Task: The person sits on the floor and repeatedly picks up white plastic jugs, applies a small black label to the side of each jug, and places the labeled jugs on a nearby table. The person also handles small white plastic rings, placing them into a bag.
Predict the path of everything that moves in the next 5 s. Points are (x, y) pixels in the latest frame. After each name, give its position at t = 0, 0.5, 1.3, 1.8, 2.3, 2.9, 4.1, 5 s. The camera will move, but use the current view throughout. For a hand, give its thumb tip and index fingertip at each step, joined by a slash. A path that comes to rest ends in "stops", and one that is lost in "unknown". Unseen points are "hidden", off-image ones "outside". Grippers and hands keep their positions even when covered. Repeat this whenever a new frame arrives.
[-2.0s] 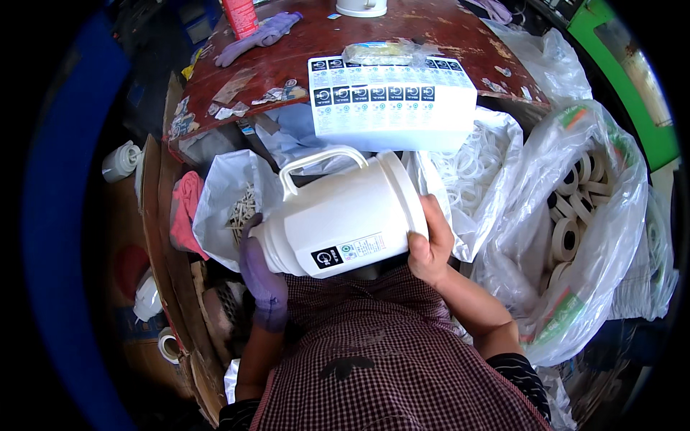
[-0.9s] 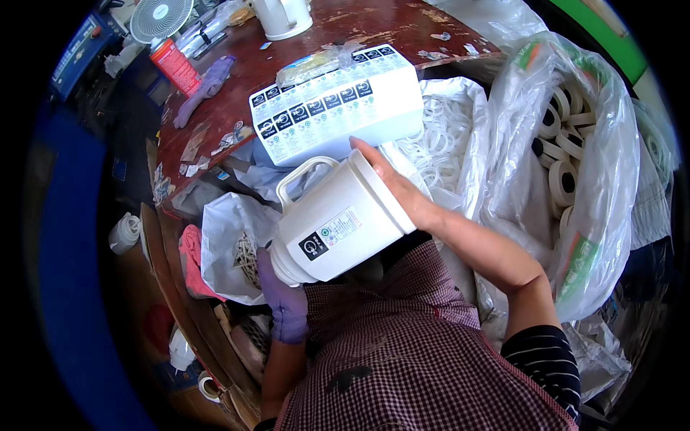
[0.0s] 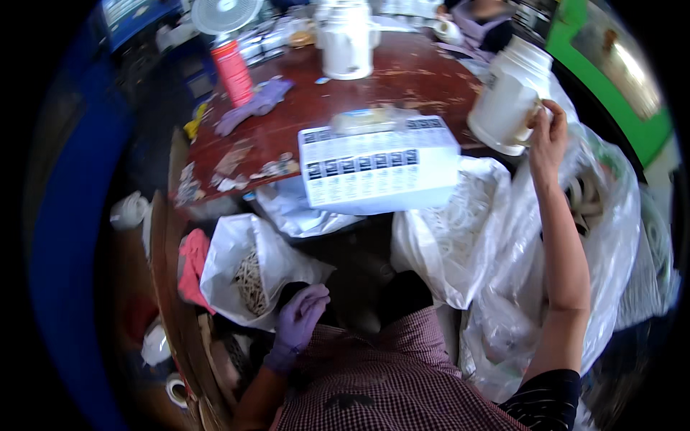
white plastic jug: (509, 97) (448, 63) (449, 72) stops
white plastic jug: (156, 343) (156, 343) (145, 323) (314, 328) (321, 321) (355, 329) (318, 371) (326, 340)
thin white plastic stick: hidden (135, 364) hidden hidden hidden (310, 284) (298, 387) hidden
left hand: (320, 303)/(319, 288) (202, 324)/(190, 315) (128, 322)/(126, 319) (295, 312)/(297, 295) (291, 311)/(289, 298) (303, 360)/(279, 311) (331, 404)/(306, 318) (347, 355)/(303, 290)
right hand: (538, 110)/(538, 102) (457, 66)/(456, 45) (435, 159)/(431, 151) (440, 171)/(439, 161) (451, 234)/(448, 231) (363, 293)/(341, 302) (334, 404)/(337, 387) (338, 328)/(340, 323)

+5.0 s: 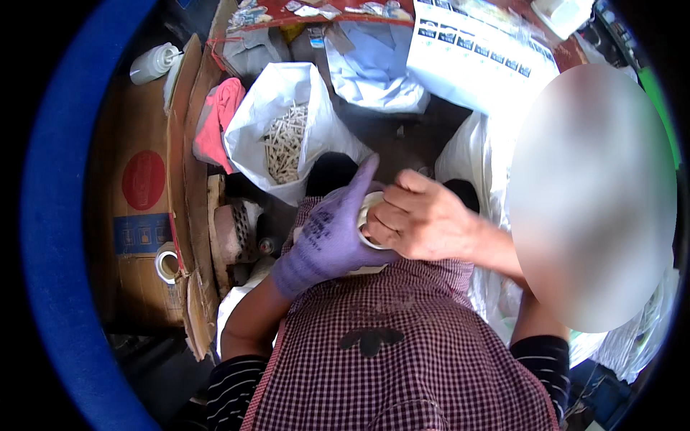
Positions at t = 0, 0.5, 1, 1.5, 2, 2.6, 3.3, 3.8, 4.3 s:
white plastic jug: (372, 226) (349, 222) (356, 190) (367, 188) (366, 195) (369, 200) (336, 163) (370, 170) (339, 177)
white round jug base: hidden hidden hidden hidden hidden hidden hidden (563, 220) (434, 275)
small translucent white ring: hidden hidden hidden hidden (407, 191) (384, 203) hidden hidden hidden
left hand: (393, 251)/(363, 156) (373, 253)/(346, 186) (370, 220)/(345, 159) (384, 217)/(365, 158) (388, 222)/(357, 153) (403, 235)/(388, 177) (301, 165)/(276, 126) (344, 201)/(326, 163) (318, 223)/(296, 191)
right hand: (390, 215)/(395, 209) (410, 120)/(412, 101) (492, 160)/(488, 152) (538, 156)/(538, 155) (400, 228)/(396, 196) (387, 214)/(381, 205) (567, 212)/(583, 203) (579, 237)/(585, 221) (449, 294)/(438, 270)

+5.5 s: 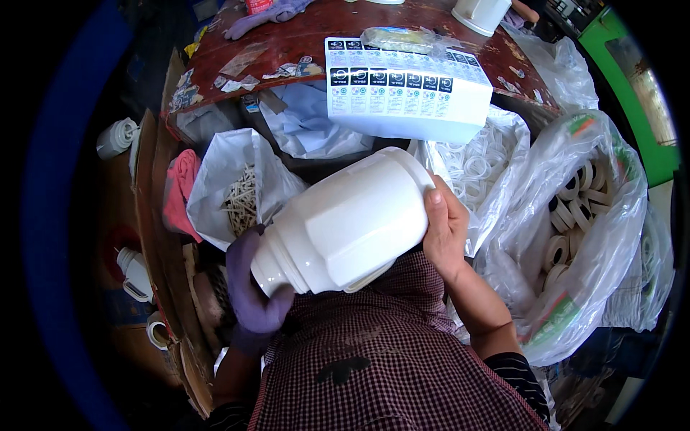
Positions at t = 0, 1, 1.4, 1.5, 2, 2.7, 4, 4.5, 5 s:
white plastic jug: (347, 224) (338, 200) (299, 232) (315, 242) (326, 260) (347, 260) (348, 262) stops
white round jug base: (415, 183) (415, 190) (340, 278) (350, 294) (351, 312) (353, 314) (359, 318) stops
black and white label: (445, 91) (445, 91) (445, 91) (445, 91) (441, 91) (391, 253) (361, 279) (361, 280) (355, 278)
left hand: (284, 280)/(252, 231) (258, 233)/(264, 204) (242, 178)/(266, 160) (268, 183)/(287, 164) (293, 202)/(311, 185) (331, 196)/(346, 199) (333, 197)/(339, 198) (334, 200)/(342, 200) (328, 202)/(333, 197)
right hand: (432, 192)/(416, 172) (409, 209)/(406, 187) (450, 131)/(449, 121) (454, 92)/(453, 81) (448, 89)/(448, 81) (398, 248)/(399, 233) (366, 278)/(366, 262) (361, 283)/(363, 261) (384, 298)/(390, 242)

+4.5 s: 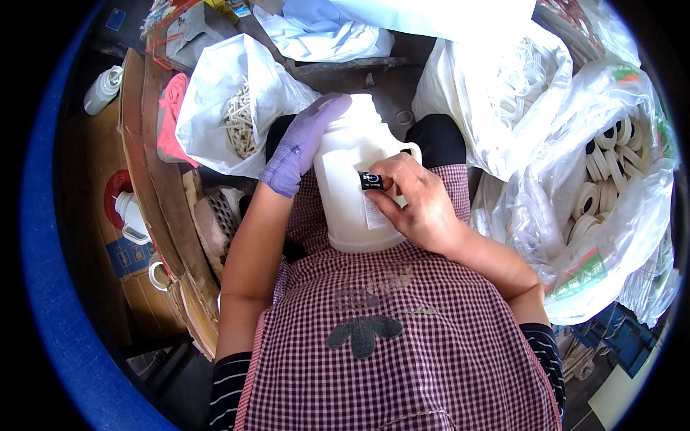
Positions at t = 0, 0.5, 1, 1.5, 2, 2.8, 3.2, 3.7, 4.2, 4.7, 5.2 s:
white plastic jug: (133, 217) (133, 217) (133, 217) (133, 217) (141, 219) (310, 198) (347, 216) (286, 212) (191, 104) (325, 141) (325, 154)
white round jug base: (369, 242) (369, 244) (529, 109) hidden hidden hidden hidden hidden hidden hidden hidden
black and white label: (373, 194) (366, 193) (566, 52) hidden hidden hidden hidden hidden hidden hidden hidden
small translucent white ring: hidden hidden hidden hidden hidden hidden hidden hidden hidden (476, 83) (348, 156)
thin white plastic stick: hidden hidden hidden hidden (114, 202) (289, 110) (294, 201) (230, 190) hidden hidden hidden
left hand: (341, 98)/(352, 101) (332, 100)/(340, 97) (340, 55)/(347, 22) (228, 183)/(230, 174) (130, 232)/(124, 243) (260, 211)/(262, 169) (346, 236)/(316, 94) (304, 227)/(207, 97) (208, 120)/(123, 93) (347, 172)/(289, 94) (371, 183)/(341, 122)
right hand: (372, 198)/(376, 171) (401, 219)/(411, 147) (639, 116)/(619, 106) outside outside (305, 179)/(295, 159) (317, 233)/(337, 207) (270, 268)/(279, 231) (504, 69)/(510, 73) (463, 99)/(463, 87) (353, 174)/(339, 164)

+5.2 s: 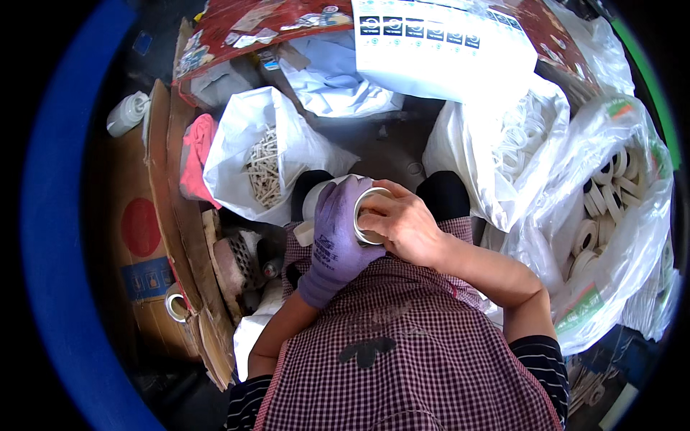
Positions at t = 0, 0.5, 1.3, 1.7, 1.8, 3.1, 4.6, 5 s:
white plastic jug: (350, 213) (357, 212) (372, 205) (347, 232) (371, 246) (375, 243) stops
black and white label: (472, 46) (472, 46) (472, 46) (472, 46) (466, 45) (437, 217) (394, 257) (394, 261)
left hand: (389, 239)/(365, 184) (395, 243)/(373, 189) (382, 231)/(359, 172) (278, 190)/(301, 146) (309, 186)/(334, 169) (331, 174)/(364, 172) stops
right hand: (375, 232)/(363, 223) (378, 234)/(374, 221) (394, 219)/(375, 214) (489, 51)/(489, 39) (477, 40)/(477, 31) (439, 218)/(451, 191) (396, 258)/(401, 241) (397, 262)/(403, 245)

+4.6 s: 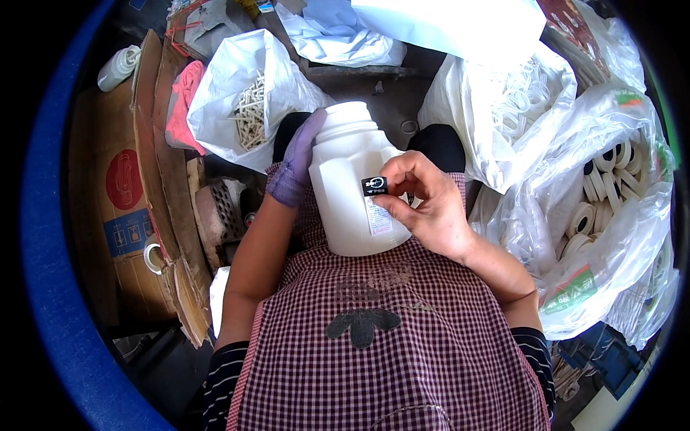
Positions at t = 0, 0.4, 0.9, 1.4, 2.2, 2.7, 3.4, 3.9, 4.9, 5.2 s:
white plastic jug: (358, 183) (359, 184) (361, 188) (361, 192) (361, 197) (337, 124) (351, 126) (394, 131) (391, 149) (360, 107)
white round jug base: hidden hidden hidden hidden hidden hidden hidden (475, 96) (457, 142) (437, 106)
black and white label: (376, 199) (377, 204) (378, 215) (378, 215) (374, 216) (332, 101) (355, 95) hidden hidden hidden
right hand: (379, 201)/(385, 181) (380, 205)/(388, 186) (377, 210)/(387, 195) (380, 208)/(388, 184) (366, 189)/(382, 143) (487, 197)/(501, 172) (581, 203)/(589, 208) (498, 138)/(508, 102) (442, 240)/(431, 196) (522, 133)/(505, 80)

